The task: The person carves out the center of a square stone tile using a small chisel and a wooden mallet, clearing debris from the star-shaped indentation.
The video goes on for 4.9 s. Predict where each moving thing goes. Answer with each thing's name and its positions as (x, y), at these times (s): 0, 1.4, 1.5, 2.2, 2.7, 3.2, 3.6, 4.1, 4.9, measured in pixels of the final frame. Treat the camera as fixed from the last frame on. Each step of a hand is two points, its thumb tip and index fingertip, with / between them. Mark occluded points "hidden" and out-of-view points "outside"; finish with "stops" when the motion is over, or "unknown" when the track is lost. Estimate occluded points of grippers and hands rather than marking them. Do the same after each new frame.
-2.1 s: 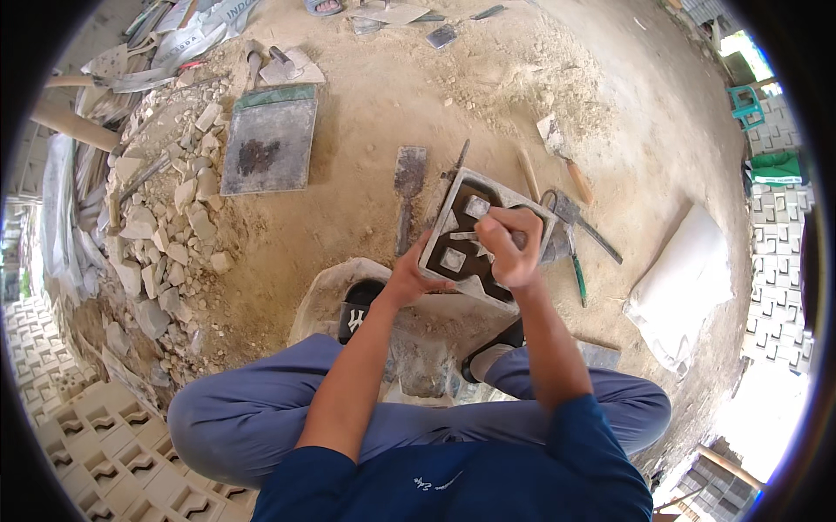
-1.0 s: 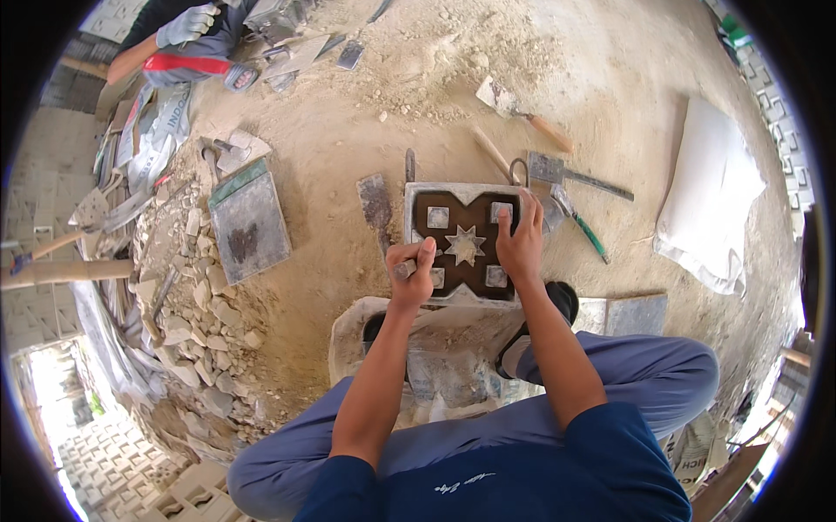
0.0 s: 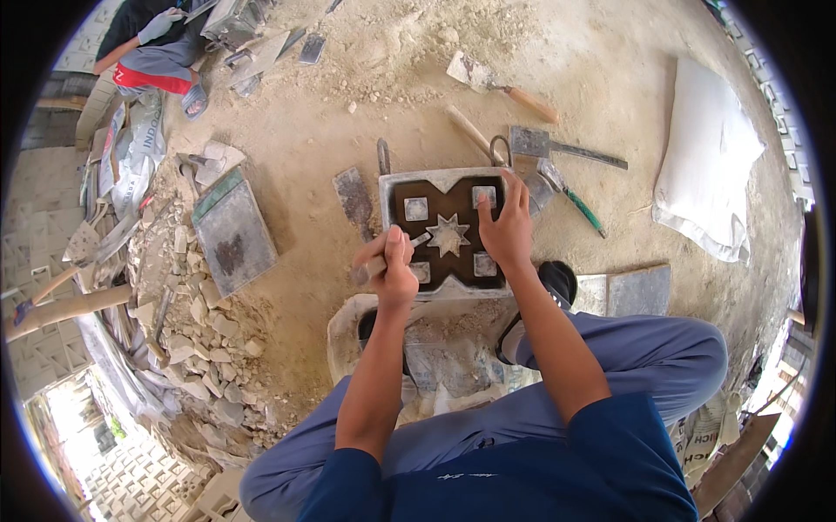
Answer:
small metal chisel-like tool: (389, 257) (378, 248) (377, 251) (385, 242) (368, 245) (369, 246) (371, 242) (375, 258) (383, 247)
left hand: (391, 236)/(393, 266) (354, 278)/(385, 244) (361, 274)/(385, 242) (377, 221)/(387, 243) (347, 213)/(371, 246) (338, 214)/(362, 249) (339, 213)/(367, 243) (335, 236)/(365, 267) (357, 219)/(376, 255)

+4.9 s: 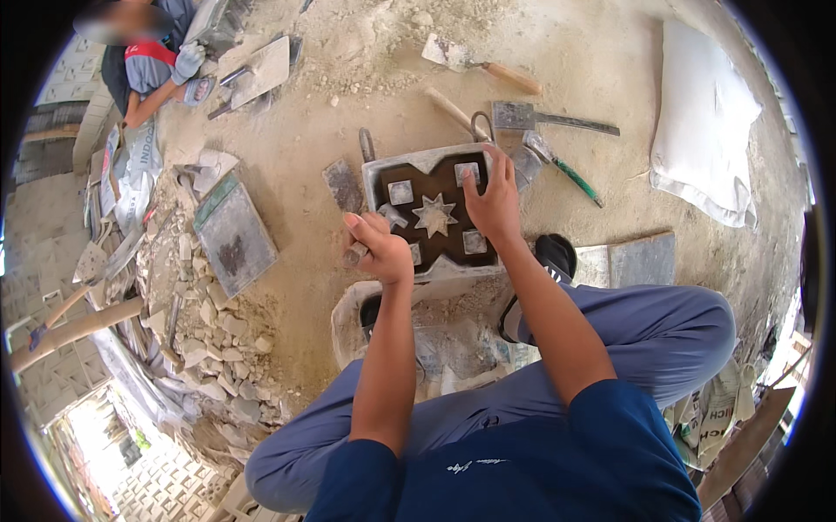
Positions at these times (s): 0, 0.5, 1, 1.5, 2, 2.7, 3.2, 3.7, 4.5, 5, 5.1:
small metal chisel-like tool: (372, 235) (374, 227) (367, 224) (382, 223) (375, 226) (386, 235) (388, 222) (388, 223) (383, 222) (385, 219) (381, 233)
left hand: (345, 210)/(366, 244) (345, 205)/(367, 239) (336, 201)/(354, 230) (352, 205)/(398, 228) (319, 229)/(364, 245) (334, 252)/(380, 254) (337, 227)/(381, 236) (333, 237)/(385, 235) (325, 230)/(374, 236) (327, 228)/(376, 234) (330, 237)/(378, 240)

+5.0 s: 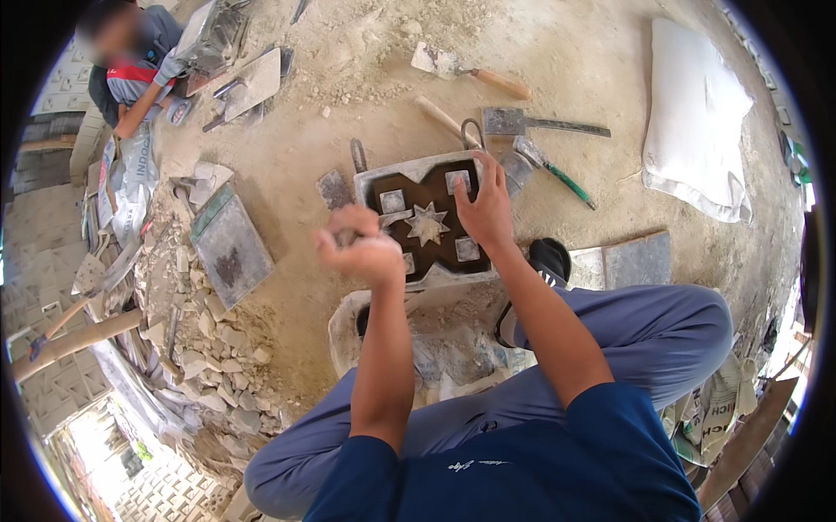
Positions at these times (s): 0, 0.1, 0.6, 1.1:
small metal chisel-like tool: (370, 227) (366, 242) (335, 257) (359, 257)
left hand: (312, 239)/(361, 243) (314, 248)/(364, 248) (261, 282)/(328, 282) (313, 259)/(358, 266)

